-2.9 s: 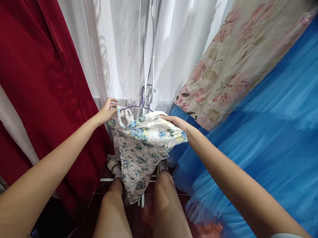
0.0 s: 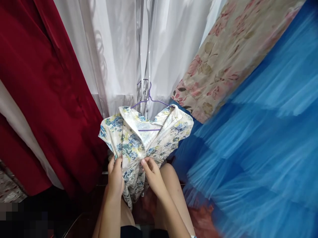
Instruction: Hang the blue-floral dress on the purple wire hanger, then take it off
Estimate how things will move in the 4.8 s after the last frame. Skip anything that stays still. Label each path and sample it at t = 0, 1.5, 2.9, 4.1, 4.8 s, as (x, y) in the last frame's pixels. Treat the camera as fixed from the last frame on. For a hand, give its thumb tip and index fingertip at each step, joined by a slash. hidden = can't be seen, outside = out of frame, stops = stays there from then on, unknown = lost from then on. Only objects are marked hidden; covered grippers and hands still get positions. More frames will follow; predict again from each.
white dress with blue flowers: (139, 145) (147, 145) (163, 148) (135, 152) (137, 150)
left hand: (122, 156)/(120, 151) (151, 116)/(153, 112) (158, 134)/(166, 129) (105, 123)/(114, 120) (109, 118)/(115, 121)
right hand: (143, 161)/(143, 165) (156, 116)/(159, 120) (161, 144)/(157, 140) (159, 126)/(158, 127) (157, 137)/(158, 138)

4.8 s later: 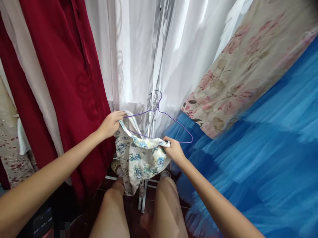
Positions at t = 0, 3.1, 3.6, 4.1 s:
purple wire hanger: (157, 113) hidden (149, 113) (149, 113)
right hand: (162, 145)/(163, 147) (164, 182)/(160, 183) (147, 165)/(148, 171) (150, 171)/(147, 180)

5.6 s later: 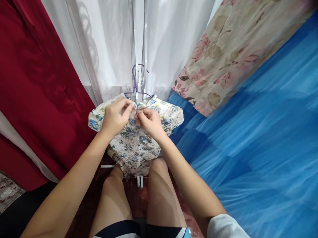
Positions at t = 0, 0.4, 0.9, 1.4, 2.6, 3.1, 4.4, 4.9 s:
white dress with blue flowers: (136, 139) (143, 129) (135, 167) (161, 158) (155, 137) (139, 141) hidden (85, 194)
purple wire hanger: (136, 93) (136, 93) (136, 93) (136, 93) (136, 93) (136, 93) hidden (117, 128)
left hand: (132, 105)/(132, 106) (100, 118)/(101, 120) (143, 134)/(145, 134) (145, 155)/(145, 158) (134, 141)/(136, 135) (106, 120)/(108, 121) unknown
right hand: (138, 112)/(137, 121) (136, 135)/(138, 142) (140, 159)/(139, 152) (174, 116)/(175, 116) (155, 105)/(153, 106) (155, 104)/(150, 101) (132, 138)/(122, 139) (148, 169)/(147, 134)

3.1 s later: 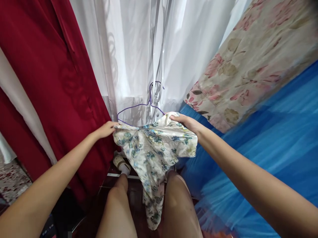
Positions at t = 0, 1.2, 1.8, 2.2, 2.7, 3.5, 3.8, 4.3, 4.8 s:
white dress with blue flowers: (152, 153) hidden (105, 204) (150, 146) (148, 149) (147, 159) (152, 158) (156, 153) (157, 152)
purple wire hanger: (150, 107) hidden (138, 140) (168, 95) (162, 101) (160, 106) stops
right hand: (170, 118)/(165, 114) (157, 153)/(144, 153) (162, 185)/(163, 148) (189, 132)/(193, 109) (194, 134)/(189, 109) (162, 174)/(166, 192) (162, 188)/(164, 207) (168, 189)/(168, 207) (169, 113)/(167, 118)

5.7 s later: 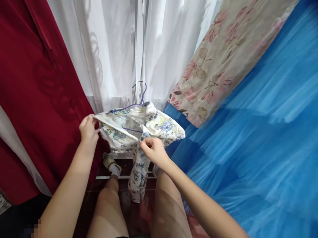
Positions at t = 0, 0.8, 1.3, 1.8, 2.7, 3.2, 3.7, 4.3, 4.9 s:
white dress with blue flowers: (139, 136) (153, 139) (142, 144) (146, 142) (160, 140) (179, 150) (179, 198) (133, 192) (134, 160)
left hand: (93, 114)/(96, 116) (113, 127)/(113, 129) (106, 132)/(110, 132) (114, 152)/(116, 151) (162, 163)/(159, 164) (206, 160)/(209, 152) (168, 184)/(181, 181) (137, 176)/(139, 179) (106, 146)/(108, 149)
right hand: (142, 145)/(147, 153) (149, 163)/(153, 174) (147, 168)/(149, 179) (136, 165)/(136, 172) (156, 178)/(160, 159) (191, 159)/(187, 156) (172, 191)/(176, 198) (141, 188)/(142, 188) (157, 132)/(155, 124)

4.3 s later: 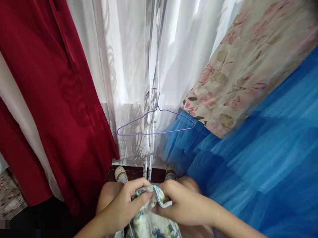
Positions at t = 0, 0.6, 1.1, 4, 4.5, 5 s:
white dress with blue flowers: (148, 217) (146, 172) (147, 154) hidden (130, 158) (137, 154)
purple wire hanger: (158, 113) (158, 113) (158, 113) hidden hidden (150, 113)
left hand: (153, 197)/(154, 200) (116, 155)/(119, 158) (112, 136)/(116, 138) unknown
right hand: (157, 212)/(158, 211) (171, 142)/(168, 133) (166, 137)/(169, 139) unknown

